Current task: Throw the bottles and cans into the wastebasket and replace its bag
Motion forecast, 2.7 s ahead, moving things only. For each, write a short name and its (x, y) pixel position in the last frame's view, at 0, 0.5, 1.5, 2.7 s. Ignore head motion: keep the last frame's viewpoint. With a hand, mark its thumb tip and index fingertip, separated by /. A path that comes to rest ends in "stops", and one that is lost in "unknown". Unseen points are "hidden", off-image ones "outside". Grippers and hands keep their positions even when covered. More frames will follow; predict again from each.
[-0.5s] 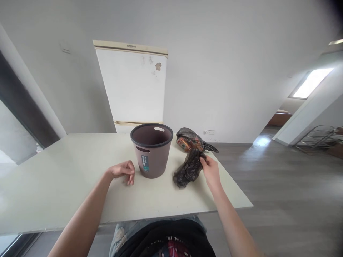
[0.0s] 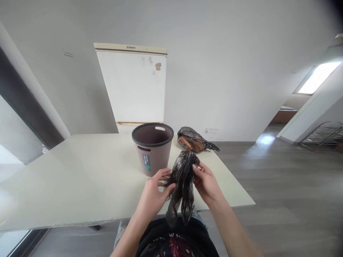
empty black bin liner: (182, 183) (188, 173) (171, 182) (179, 186)
left hand: (175, 185)/(174, 175) (143, 170)/(145, 173) (134, 167)/(136, 167) (166, 191)/(177, 185)
right hand: (192, 164)/(188, 159) (200, 162)/(199, 166) (206, 159)/(201, 161) (194, 185)/(205, 187)

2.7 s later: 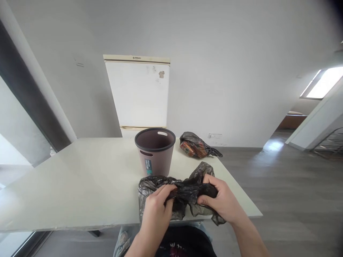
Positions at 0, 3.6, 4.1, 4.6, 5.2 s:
empty black bin liner: (181, 193) (183, 167) (170, 178) (166, 172) (154, 147)
left hand: (168, 197)/(179, 191) (202, 230)/(209, 226) (151, 203)/(155, 203) (130, 185)/(129, 182) (125, 143)/(125, 143)

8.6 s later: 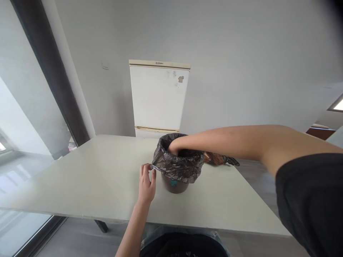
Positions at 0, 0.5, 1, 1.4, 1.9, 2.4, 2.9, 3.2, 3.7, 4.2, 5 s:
mauve plastic wastebasket: (176, 175) (176, 175) (176, 175) (176, 175) (177, 174) (166, 168) (153, 161) (153, 161) (181, 159) (200, 148) (200, 148)
black trash bag filled with cans: (215, 158) (215, 158) (215, 158) (215, 158) (215, 158) (215, 158) (215, 158) (215, 158) (215, 158) (215, 158) (228, 150)
empty black bin liner: (177, 160) (176, 158) (180, 156) (180, 156) (177, 156) (165, 151) (150, 145) (151, 145) (179, 144) (199, 139) (199, 139)
left hand: (153, 170)/(154, 168) (156, 169)/(150, 156) (161, 172)/(156, 160) (160, 167)/(155, 153) (162, 182)/(154, 167) (149, 185)/(150, 174) (142, 184)/(145, 180) (142, 181)/(136, 170) (153, 185)/(156, 169) (162, 187)/(162, 176) (164, 182)/(165, 173)

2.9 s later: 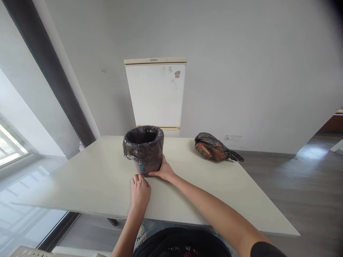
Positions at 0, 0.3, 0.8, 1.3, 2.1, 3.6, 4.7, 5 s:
mauve plastic wastebasket: (146, 161) (145, 160) (168, 158) (182, 147) stops
black trash bag filled with cans: (212, 148) (212, 148) (212, 148) (212, 148) (222, 146) (199, 189) (187, 185) (186, 190)
empty black bin liner: (144, 145) (142, 144) (167, 143) (180, 138) stops
left hand: (142, 182)/(145, 178) (142, 179)/(136, 169) (152, 183)/(155, 167) (161, 184)/(162, 173) (164, 180)/(165, 171) (175, 162)/(177, 163) (151, 162)/(152, 166) (153, 163)/(154, 167)
right hand: (149, 176)/(160, 152) (149, 174)/(159, 149) (170, 170)/(176, 148) (219, 156)/(215, 148) (227, 153)/(231, 158) (191, 169)/(189, 161) (208, 152)/(204, 154) (204, 160)/(202, 164)

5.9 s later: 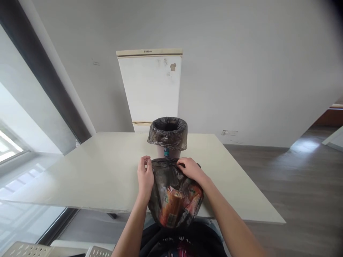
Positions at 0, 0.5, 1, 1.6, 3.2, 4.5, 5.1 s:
black trash bag filled with cans: (174, 193) (171, 185) (175, 181) (178, 185) stops
clear bottle with teal cap: hidden hidden hidden hidden (237, 177) (119, 152) (99, 146)
left hand: (149, 160)/(150, 160) (187, 212)/(188, 180) (151, 186)/(164, 168) (146, 185)/(160, 166) (145, 190)/(158, 166) (128, 160)/(117, 156) (111, 150)/(98, 149)
right hand: (179, 166)/(176, 167) (192, 160)/(188, 161) (195, 180)/(198, 184) (209, 185)/(209, 188) (265, 192)/(269, 181) (198, 193)/(194, 184) (197, 196)/(194, 196)

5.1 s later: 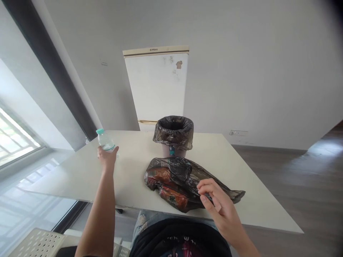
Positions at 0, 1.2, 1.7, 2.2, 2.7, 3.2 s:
clear bottle with teal cap: hidden hidden hidden (188, 165) (218, 180) (141, 168)
left hand: (118, 147)/(105, 146) (157, 172)/(156, 166) (157, 175)/(157, 168) (157, 175)/(157, 168) (159, 176)/(158, 165) (149, 174)/(138, 162)
right hand: (203, 197)/(200, 197) (189, 177)/(185, 180) (189, 168)/(186, 167) (201, 164)/(201, 163) (234, 188)/(248, 181) (206, 199)/(203, 186)

